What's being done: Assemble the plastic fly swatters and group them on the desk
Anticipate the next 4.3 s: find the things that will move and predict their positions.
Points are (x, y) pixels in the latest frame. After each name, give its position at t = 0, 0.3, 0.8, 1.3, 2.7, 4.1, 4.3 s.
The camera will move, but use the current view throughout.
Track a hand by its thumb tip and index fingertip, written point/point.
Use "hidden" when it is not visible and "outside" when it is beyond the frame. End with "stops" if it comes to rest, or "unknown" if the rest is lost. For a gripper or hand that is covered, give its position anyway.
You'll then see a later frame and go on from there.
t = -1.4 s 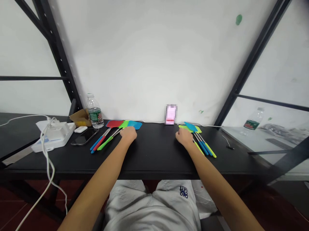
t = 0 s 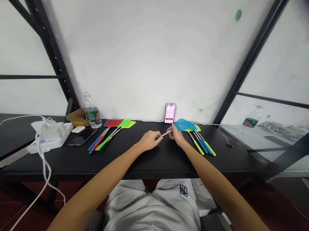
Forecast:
blue fly swatter head: (183, 124) (186, 124) (188, 122) (197, 120) (168, 131) stops
metal swatter rod: (166, 133) (168, 133) (169, 132) (175, 133) (159, 136) stops
blue swatter handle grip: (157, 137) (157, 137) (158, 136) (155, 136) (140, 140) stops
right hand: (172, 123)/(168, 131) (174, 122)/(171, 130) (177, 120)/(173, 129) (188, 120)/(182, 125) (171, 125)/(172, 130) (176, 131)/(175, 129) (177, 126)/(176, 127)

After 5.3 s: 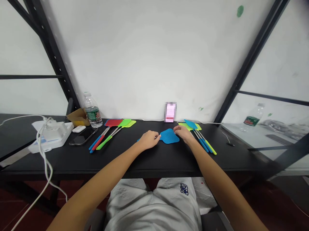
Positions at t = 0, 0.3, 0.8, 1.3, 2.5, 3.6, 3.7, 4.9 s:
blue fly swatter head: (169, 136) (168, 138) (168, 138) (168, 138) (168, 138) (168, 138) (168, 138) (177, 125)
metal swatter rod: (158, 136) (159, 133) (162, 133) (169, 127) (168, 130) (166, 137) (166, 137) (160, 130)
blue swatter handle grip: (139, 139) (139, 140) (139, 139) hidden (157, 134) (156, 138) (156, 138) hidden
left hand: (160, 136)/(156, 141) (160, 134)/(157, 138) (161, 136)/(159, 137) (149, 133)/(146, 131) (155, 135)/(156, 136) (159, 140)/(157, 140) (159, 140)/(157, 140) (156, 133)/(154, 136)
right hand: (176, 133)/(174, 130) (170, 128)/(171, 131) (165, 128)/(167, 135) (182, 120)/(181, 125) (175, 122)/(177, 129) (173, 132)/(174, 137) (173, 132)/(173, 137) (181, 124)/(181, 125)

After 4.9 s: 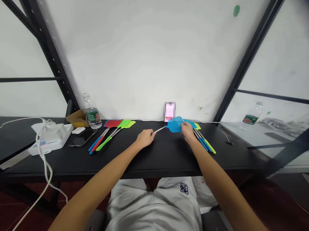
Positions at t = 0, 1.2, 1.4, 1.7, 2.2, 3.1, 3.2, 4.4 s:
blue fly swatter head: (176, 124) hidden hidden (175, 126) (173, 127) (170, 127) (170, 127) (179, 122)

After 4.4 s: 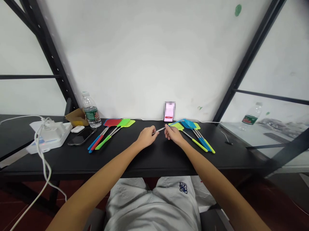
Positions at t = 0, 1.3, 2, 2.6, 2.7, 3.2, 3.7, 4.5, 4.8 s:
blue fly swatter head: (179, 122) (183, 120) (182, 120) (181, 120) (181, 120) (180, 121) (183, 122) (186, 120) (184, 120)
left hand: (158, 133)/(155, 134) (161, 134)/(159, 138) (160, 134)/(159, 138) (160, 134)/(160, 139) (160, 134)/(160, 139) (160, 133)/(159, 138) (160, 133)/(159, 138) (157, 134)/(156, 137) (158, 134)/(156, 138)
right hand: (166, 125)/(166, 134) (175, 120)/(172, 126) (174, 120)/(169, 126) (172, 121)/(167, 128) (171, 121)/(167, 128) (167, 124)/(171, 131) (168, 124)/(175, 129) (178, 120)/(180, 125) (174, 121)/(177, 127)

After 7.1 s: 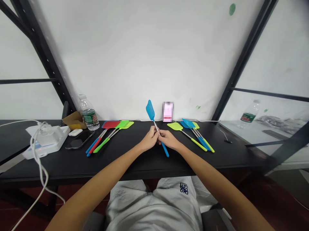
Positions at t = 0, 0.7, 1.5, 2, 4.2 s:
blue fly swatter head: (150, 110) (176, 105) (186, 123) (186, 125) (183, 126)
metal swatter rod: (156, 127) (185, 119) (191, 129) hidden hidden
green fly swatter: (111, 135) (111, 135) (111, 135) (111, 136) (121, 126)
left hand: (160, 132)/(159, 131) (152, 133)/(151, 130) (133, 131)/(124, 128) (132, 132)/(125, 130) (126, 128)/(125, 125)
right hand: (156, 137)/(156, 139) (184, 122)/(186, 126) (190, 133)/(193, 132) (192, 130)/(193, 128) (173, 133)/(175, 135)

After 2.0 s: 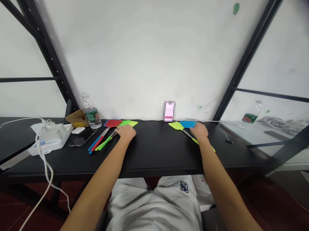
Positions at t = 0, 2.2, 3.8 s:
green fly swatter: (113, 134) (124, 124) (157, 133)
left hand: (134, 130)/(127, 128) (128, 127)/(127, 123) (157, 135)/(153, 139)
right hand: (193, 129)/(194, 128) (175, 133)/(177, 134) unknown

